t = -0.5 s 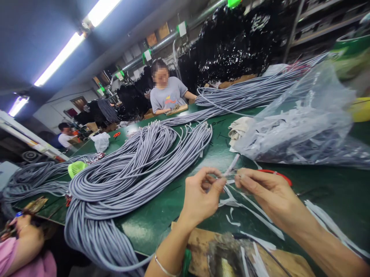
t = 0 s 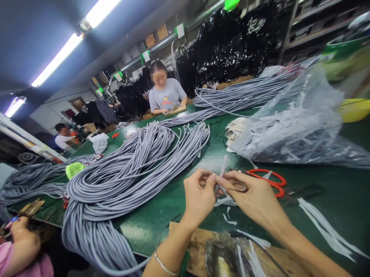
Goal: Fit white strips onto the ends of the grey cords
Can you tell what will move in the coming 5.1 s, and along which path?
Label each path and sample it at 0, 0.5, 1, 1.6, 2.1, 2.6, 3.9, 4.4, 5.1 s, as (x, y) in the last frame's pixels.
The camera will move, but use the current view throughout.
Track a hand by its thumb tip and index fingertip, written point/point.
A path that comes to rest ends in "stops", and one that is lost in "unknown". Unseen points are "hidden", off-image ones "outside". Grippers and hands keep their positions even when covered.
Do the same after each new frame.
grey cord: (221, 175) (216, 181) (208, 180) (215, 180) (218, 178) (208, 174) (203, 181) (205, 185) (207, 187)
white strip: hidden hidden hidden hidden hidden (214, 185) (210, 178) (212, 185) (213, 189)
thin dark metal tool: hidden hidden hidden (238, 176) (237, 201) (233, 231) (248, 189) (248, 195) (248, 196)
left hand: (220, 172)/(215, 180) (200, 159)/(199, 171) (206, 161)/(203, 168) (231, 195)/(221, 177) (214, 182)/(213, 189) (215, 178)/(212, 163) (217, 172)/(218, 171) (217, 177)/(221, 174) (216, 178)/(220, 175)
right hand: (214, 176)/(219, 184) (219, 175)/(221, 188) (222, 174)/(225, 185) (237, 172)/(235, 178) (220, 180)/(219, 182) (221, 198)/(209, 202) (233, 178)/(225, 186) (229, 183)/(224, 191) (227, 184)/(223, 196)

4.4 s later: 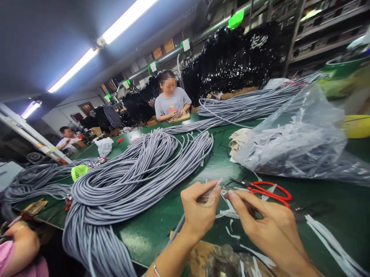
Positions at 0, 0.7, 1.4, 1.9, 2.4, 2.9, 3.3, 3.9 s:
left hand: (218, 186)/(223, 184) (217, 187)/(221, 185) (212, 184)/(218, 185) (217, 189)/(223, 191) (214, 186)/(220, 188) (221, 193)/(228, 197) (216, 185)/(220, 194) (213, 186)/(218, 197)
right hand: (230, 192)/(226, 201) (228, 194)/(225, 206) (227, 192)/(221, 199) (230, 192)/(225, 188) (229, 193)/(224, 190) (236, 188)/(232, 188) (234, 185)/(226, 183) (236, 190)/(225, 191)

